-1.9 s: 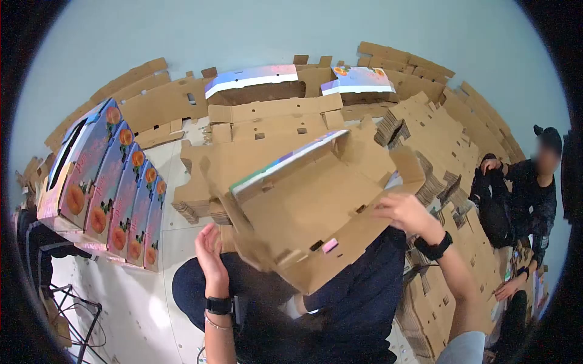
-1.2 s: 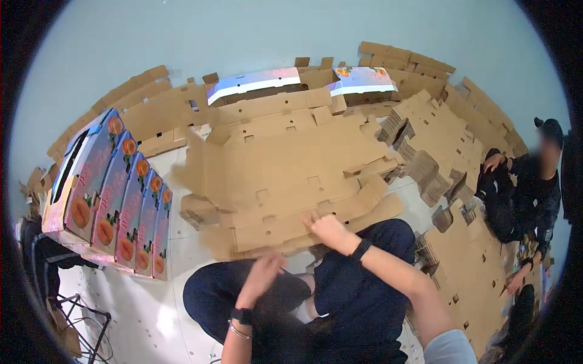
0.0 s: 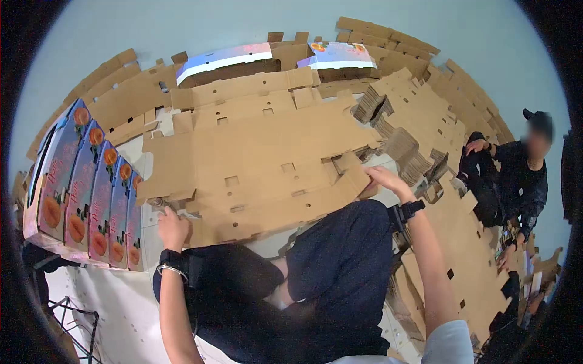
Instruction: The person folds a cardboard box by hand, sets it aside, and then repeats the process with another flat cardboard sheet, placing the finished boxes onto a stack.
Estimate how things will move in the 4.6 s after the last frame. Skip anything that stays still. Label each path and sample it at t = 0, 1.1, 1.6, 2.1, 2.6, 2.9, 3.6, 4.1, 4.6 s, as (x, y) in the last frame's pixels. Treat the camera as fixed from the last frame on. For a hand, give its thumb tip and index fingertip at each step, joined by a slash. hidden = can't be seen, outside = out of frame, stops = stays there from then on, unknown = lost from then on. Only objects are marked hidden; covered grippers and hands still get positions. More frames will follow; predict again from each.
printed cardboard peach box: (255, 151) (264, 146) (270, 138) (265, 145) stops
left hand: (183, 216)/(167, 211) (196, 220)/(189, 219) (197, 216)/(190, 217) (193, 215)/(182, 210) (200, 217)/(194, 218) (195, 217)/(189, 221) (223, 239)/(210, 215) (218, 242)/(212, 218) (208, 242)/(203, 211)
right hand: (363, 170)/(365, 178) (381, 164)/(381, 166) (393, 166)/(389, 168) (370, 184)/(373, 175) (371, 180)/(375, 162) (360, 177)/(354, 165) (359, 190)/(356, 171) (354, 204)/(348, 180) (355, 190)/(354, 171)

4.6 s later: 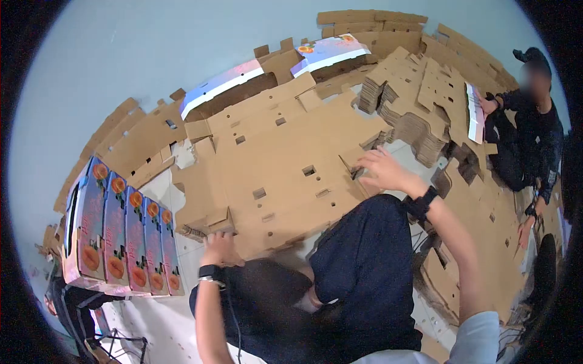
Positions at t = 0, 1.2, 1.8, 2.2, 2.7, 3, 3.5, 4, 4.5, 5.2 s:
printed cardboard peach box: (87, 220) (144, 159) (288, 171) (292, 183) (285, 201) (308, 235) (308, 273) (313, 277) (314, 274) (309, 275)
left hand: (236, 260)/(227, 233) (145, 228)/(116, 207) (252, 208)/(239, 194) (243, 215)/(239, 210) (229, 216)/(235, 220) (246, 274)/(247, 278) (290, 330)/(290, 331) (266, 302)/(258, 288) (274, 293)/(240, 278) (299, 306)/(295, 293)
right hand: (363, 188)/(359, 169) (362, 198)/(363, 197) (331, 198)/(331, 181) (331, 180)/(329, 187) (329, 195)/(332, 212) (358, 226)/(368, 240) (382, 268)/(393, 279) (348, 228)/(347, 216) (336, 218)/(341, 211) (327, 278)/(327, 271)

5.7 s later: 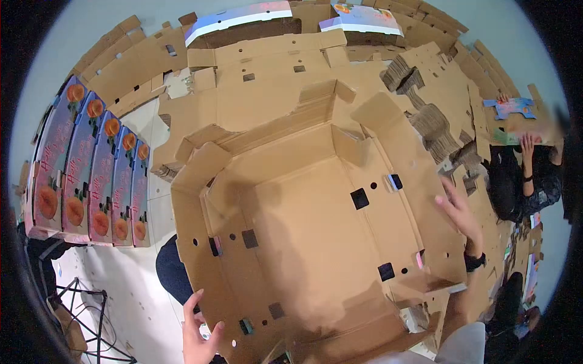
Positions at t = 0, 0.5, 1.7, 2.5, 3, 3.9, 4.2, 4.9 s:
printed cardboard peach box: (314, 241) (318, 201) (283, 111) (295, 98) (339, 89) (322, 86) (301, 90) (301, 90)
printed cardboard peach box: (53, 157) (53, 157) (53, 157) (53, 157) (53, 157) (51, 153) (53, 155) (335, 156)
left hand: (216, 319)/(205, 300) (115, 264)/(116, 258) (195, 275)/(197, 270) (200, 276)/(201, 274) (206, 274)/(205, 272) (39, 187)/(32, 184) (64, 218)/(44, 196) (343, 243)/(340, 207)
right hand: (435, 202)/(432, 184) (452, 159)/(444, 157) (293, 189)/(292, 182) (298, 187)/(286, 193) (398, 152)/(400, 150) (407, 175)/(399, 169) (408, 175)/(399, 169) (402, 198)/(400, 184)

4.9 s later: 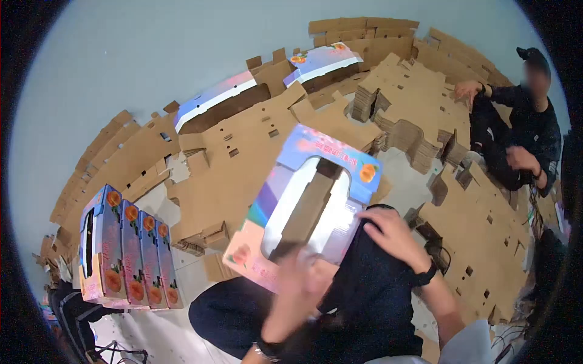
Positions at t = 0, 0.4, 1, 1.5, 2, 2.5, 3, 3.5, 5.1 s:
printed cardboard peach box: (305, 209) (300, 210) (289, 253) (292, 272) (296, 284) (302, 291) (303, 291) (298, 291) (290, 229)
left hand: (318, 276)/(305, 250) (238, 237)/(221, 227) (252, 316)/(247, 318) (265, 319)/(265, 324) (282, 350)/(289, 350) (285, 357)/(295, 354) (260, 310)/(246, 289) (261, 289)/(243, 265) (135, 311)/(133, 299)
right hand: (368, 227)/(364, 216) (321, 271)/(321, 250) (347, 260)/(359, 264) (350, 265)/(362, 265) (314, 226)/(315, 216) (318, 228)/(325, 226) (320, 230)/(324, 224) (323, 243)/(319, 229) (422, 194)/(416, 190)

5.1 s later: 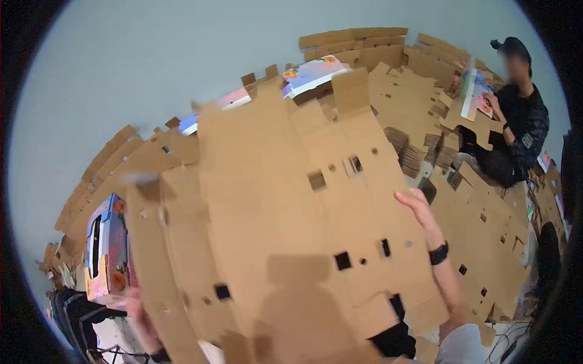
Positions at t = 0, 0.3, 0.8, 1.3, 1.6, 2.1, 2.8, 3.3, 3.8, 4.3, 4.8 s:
printed cardboard peach box: (273, 227) (262, 160) (260, 181) (260, 178) (260, 177) (259, 177) (212, 187) stops
printed cardboard peach box: (108, 250) (108, 250) (108, 250) (108, 250) (108, 250) (108, 250) (108, 249) (119, 247) (231, 193) (274, 214) (278, 222)
left hand: (137, 303)/(136, 293) (127, 307)/(125, 293) (237, 268)/(223, 250) (257, 271)/(229, 239) (255, 273)/(229, 239) (252, 271)/(232, 235) (99, 258)/(87, 250) (102, 266)/(101, 274) (254, 239)/(238, 232) (224, 234)/(225, 226) (225, 234)/(229, 241)
right hand: (397, 194)/(393, 190) (317, 185)/(313, 180) (297, 232)/(296, 232) (326, 213)/(318, 217) (360, 196)/(357, 184) (360, 192)/(356, 181) (296, 224)/(299, 224) (289, 237)/(290, 237) (275, 231)/(271, 207) (312, 226)/(311, 220) (313, 229)/(313, 235)

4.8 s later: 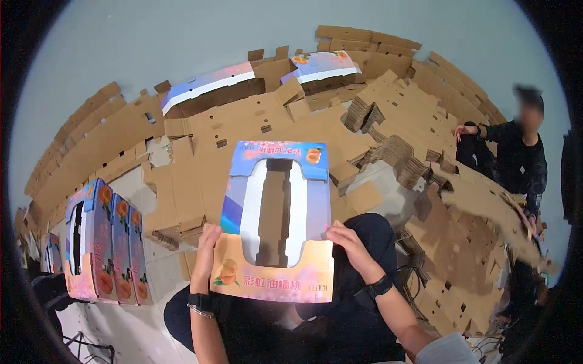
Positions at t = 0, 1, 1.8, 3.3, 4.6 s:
printed cardboard peach box: (275, 218) (280, 221) (279, 220) (288, 216) (295, 237)
left hand: (217, 229)/(220, 237) (197, 243)/(207, 257) (195, 246)/(205, 254) (173, 280)/(186, 290) (270, 320)/(249, 317)
right hand: (328, 234)/(324, 241) (315, 178)/(322, 171) (299, 173)/(294, 155) (357, 199)/(350, 195) (384, 241)/(364, 237)

